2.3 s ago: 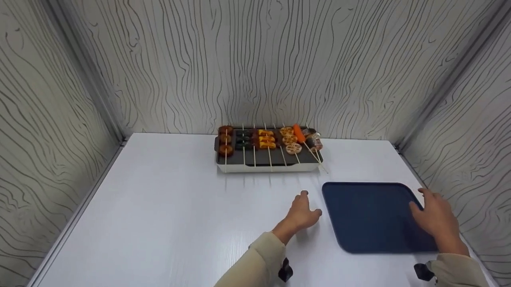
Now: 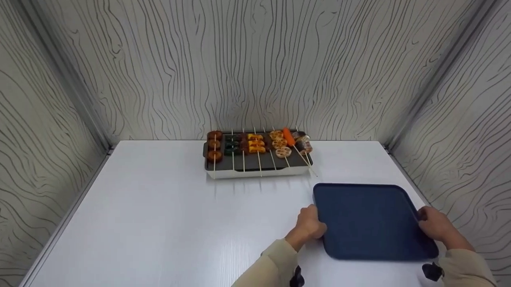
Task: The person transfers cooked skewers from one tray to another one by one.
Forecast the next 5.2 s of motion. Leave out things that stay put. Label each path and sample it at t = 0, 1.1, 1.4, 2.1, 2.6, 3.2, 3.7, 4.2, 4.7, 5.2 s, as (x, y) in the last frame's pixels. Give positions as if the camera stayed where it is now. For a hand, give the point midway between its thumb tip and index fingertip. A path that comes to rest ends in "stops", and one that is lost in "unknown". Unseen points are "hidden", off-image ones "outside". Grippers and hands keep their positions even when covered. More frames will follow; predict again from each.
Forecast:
dark blue tray: (372, 221) (339, 212) (322, 212) (289, 215) (273, 219) (266, 221) stops
left hand: (326, 227) (287, 222) (270, 223) (238, 227) (222, 231) (218, 231) (218, 232) (220, 218) stops
right hand: (426, 225) (394, 216) (376, 216) (343, 215) (326, 218) (320, 222) stops

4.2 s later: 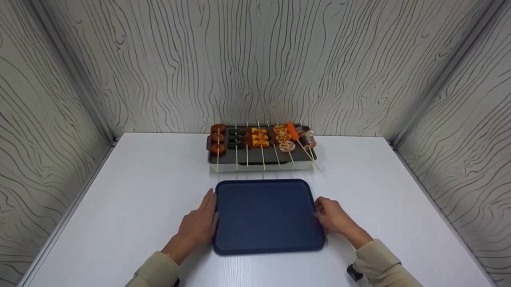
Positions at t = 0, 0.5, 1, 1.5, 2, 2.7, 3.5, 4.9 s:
silver-skinned fish skewer: (307, 138) (307, 138) (307, 138) (307, 138) (307, 138) (307, 138) (309, 137) (340, 142)
right hand: (321, 218) (321, 218) (320, 218) (326, 204) (328, 170) (319, 166) (323, 167) (353, 178)

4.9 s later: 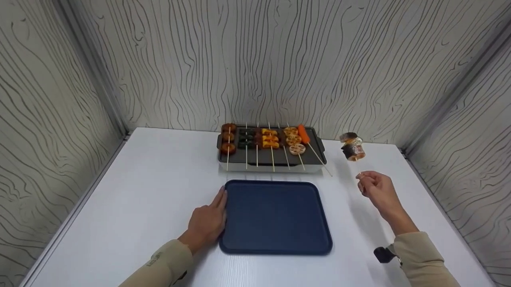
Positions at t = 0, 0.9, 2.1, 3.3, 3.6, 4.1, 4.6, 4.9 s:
silver-skinned fish skewer: (352, 147) (351, 177) (321, 203) stops
right hand: (364, 184) (366, 219) (337, 247) (331, 247) (336, 244) (353, 222) (358, 196) (353, 183)

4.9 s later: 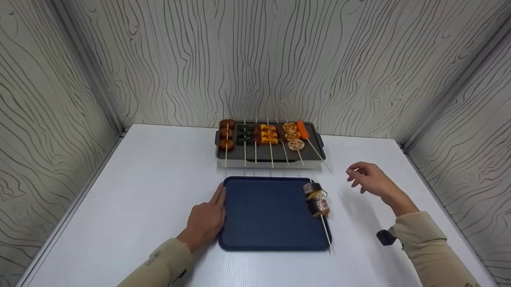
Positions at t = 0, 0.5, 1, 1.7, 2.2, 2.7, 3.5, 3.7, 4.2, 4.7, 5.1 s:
orange sausage skewer: (303, 131) (303, 131) (302, 130) (305, 132) (311, 128) (320, 127) (339, 129) (341, 131) (343, 140) (341, 154) (331, 168)
right hand: (352, 178) (335, 167) (326, 168) (322, 174) (325, 176) (335, 177) (355, 185) (358, 188) (361, 200) (362, 220) (355, 236)

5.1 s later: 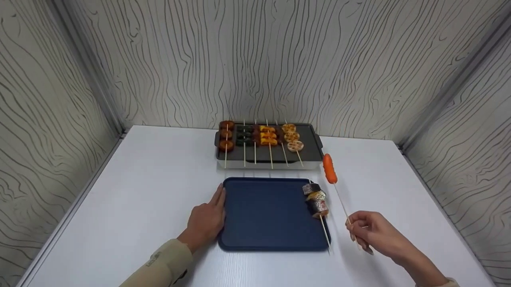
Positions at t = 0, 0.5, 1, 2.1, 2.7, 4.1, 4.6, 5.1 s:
orange sausage skewer: (330, 169) (318, 184) (305, 188) (299, 191) stops
right hand: (354, 236) (342, 249) (329, 253) (321, 252) (320, 250) (345, 191) (342, 168) (325, 165)

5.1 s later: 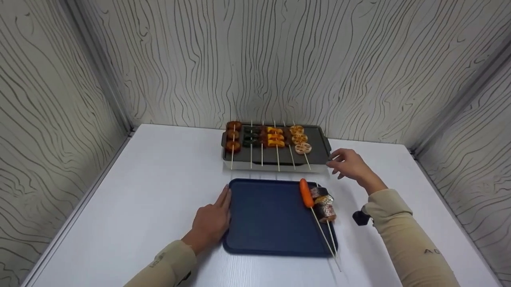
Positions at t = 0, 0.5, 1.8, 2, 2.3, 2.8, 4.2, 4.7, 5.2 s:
lotus root skewer: (300, 139) (300, 139) (316, 137) (324, 136) (335, 137) (346, 142) (320, 187) (311, 196) (305, 198)
right hand: (333, 169) (316, 169) (329, 174) (336, 174) (346, 175) (354, 182) (336, 231) (327, 242) (321, 243)

